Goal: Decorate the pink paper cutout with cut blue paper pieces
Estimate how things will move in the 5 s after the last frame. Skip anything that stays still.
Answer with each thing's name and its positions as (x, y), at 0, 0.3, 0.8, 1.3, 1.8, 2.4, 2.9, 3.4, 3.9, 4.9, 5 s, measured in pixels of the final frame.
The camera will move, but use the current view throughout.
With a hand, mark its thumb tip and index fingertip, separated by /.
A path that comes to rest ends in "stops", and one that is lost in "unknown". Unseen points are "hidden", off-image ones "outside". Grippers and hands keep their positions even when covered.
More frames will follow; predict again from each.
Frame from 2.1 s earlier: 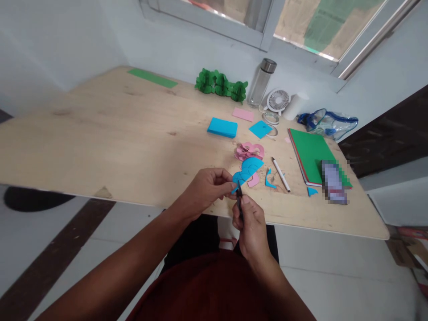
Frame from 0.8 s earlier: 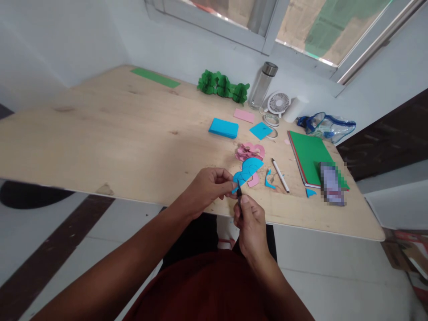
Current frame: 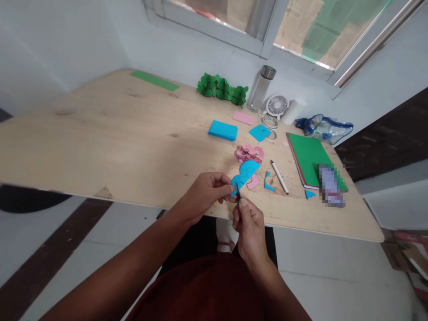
folded blue paper cutout: (244, 176) (244, 175) (243, 175) (243, 175) (240, 177) (242, 176) (242, 176) (243, 177) (242, 177) (241, 190) (241, 190)
small black thread snips: (239, 199) (239, 198) (239, 198) (239, 198) (238, 200) (239, 201) (240, 201) (239, 201) (240, 202) (241, 208) (241, 207)
right hand: (243, 199)/(238, 218) (243, 199)/(238, 220) (241, 200)/(237, 218) (243, 201)/(239, 222) (240, 204)/(238, 223) (243, 204)/(241, 224) (244, 205)/(239, 227) (243, 205)/(238, 224) (243, 206)/(239, 228) (246, 211)/(243, 234) (246, 211)/(241, 232)

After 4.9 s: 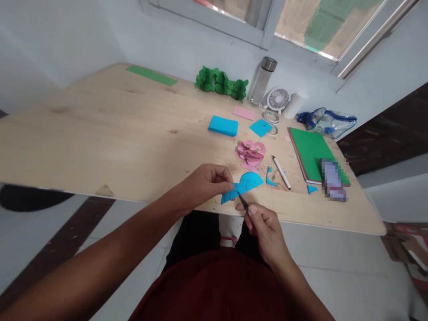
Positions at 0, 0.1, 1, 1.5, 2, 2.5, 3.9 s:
right hand: (249, 207)/(246, 229) (249, 206)/(244, 227) (248, 205)/(236, 218) (249, 205)/(245, 229) (249, 205)/(242, 226) (248, 206)/(244, 231) (248, 206)/(236, 222)

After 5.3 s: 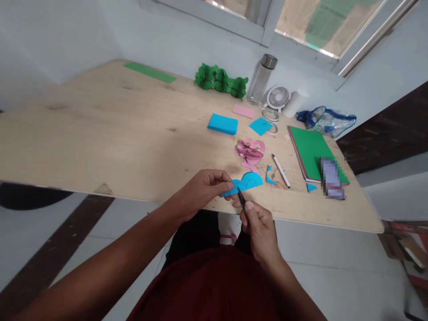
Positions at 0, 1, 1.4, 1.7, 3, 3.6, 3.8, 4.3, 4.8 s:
folded blue paper cutout: (243, 184) (242, 184) (243, 184) (242, 184) (243, 187) (243, 186) (241, 185) (240, 189) (242, 193)
left hand: (237, 187)/(236, 197) (237, 187)/(235, 197) (237, 187)/(236, 197) (238, 187)/(236, 197) (236, 186)/(233, 194) (236, 184)/(234, 193) (236, 183)/(234, 193) (233, 187)/(227, 193) (238, 193)/(230, 200)
right hand: (246, 203)/(234, 215) (247, 202)/(234, 216) (247, 203)/(236, 218) (247, 202)/(234, 214) (246, 203)/(234, 211) (247, 201)/(236, 210) (247, 201)/(236, 210) (251, 208)/(245, 220) (250, 206)/(242, 217)

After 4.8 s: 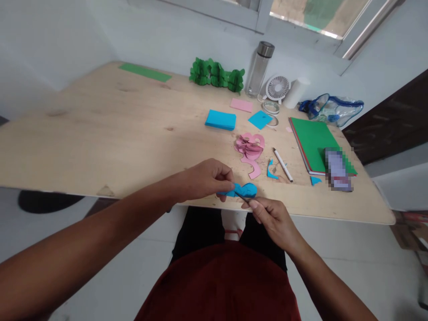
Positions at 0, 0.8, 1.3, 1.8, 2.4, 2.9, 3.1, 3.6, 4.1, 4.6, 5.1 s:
small black thread snips: (245, 201) (245, 200) (244, 199) (244, 200) (245, 198) (245, 196) (244, 196) (245, 198) (244, 197) (243, 198) (277, 183)
right hand: (250, 202)/(242, 214) (249, 200)/(240, 214) (249, 199)/(239, 213) (248, 201)/(239, 214) (248, 199)/(244, 214) (248, 198)/(244, 211) (248, 199)/(245, 213) (248, 203)/(253, 219) (248, 201)/(246, 214) (247, 202)/(246, 217) (274, 191)/(265, 186)

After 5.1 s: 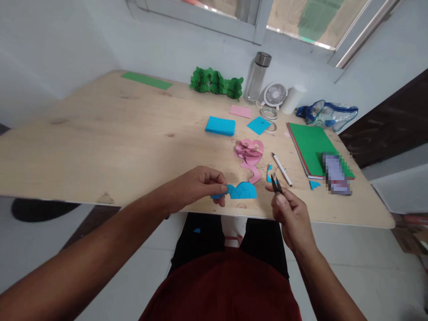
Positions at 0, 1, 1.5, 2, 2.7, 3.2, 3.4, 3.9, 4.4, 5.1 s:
folded blue paper cutout: (237, 191) (238, 186) (233, 177) (236, 177) (236, 179) (236, 179) (236, 180) (236, 181) (236, 181) (232, 185)
small black thread snips: (277, 188) (266, 185) (260, 195) (242, 198) (241, 198) (241, 197) (240, 198) (240, 198) stops
left hand: (231, 190)/(226, 202) (240, 192)/(237, 194) (235, 183)/(232, 188) (238, 183)/(237, 188) (238, 186)/(239, 190) (238, 187)/(239, 191) (238, 187)/(238, 192) (237, 187)/(238, 192) (237, 188)/(238, 192) (224, 179)/(227, 180)
right hand: (274, 196)/(265, 191) (253, 189)/(259, 200) (266, 191)/(251, 194) (245, 201)/(241, 219) (243, 198)/(241, 219) (244, 198)/(241, 219) (243, 198)/(240, 217) (243, 199)/(239, 216) (243, 199)/(237, 214) (241, 200)/(231, 210)

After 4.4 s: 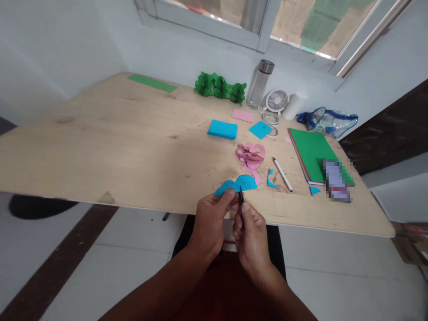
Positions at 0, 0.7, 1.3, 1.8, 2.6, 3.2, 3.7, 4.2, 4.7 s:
folded blue paper cutout: (237, 185) (234, 188) (230, 192) stops
small black thread snips: (241, 202) (239, 204) (234, 207) stops
left hand: (239, 192)/(240, 196) (226, 182)/(228, 183) (233, 189)/(231, 194) (232, 190)/(228, 197) (231, 191)/(226, 199) stops
right hand: (244, 202)/(237, 218) (242, 204)/(232, 214) (237, 207)/(228, 219) (237, 209)/(228, 222) stops

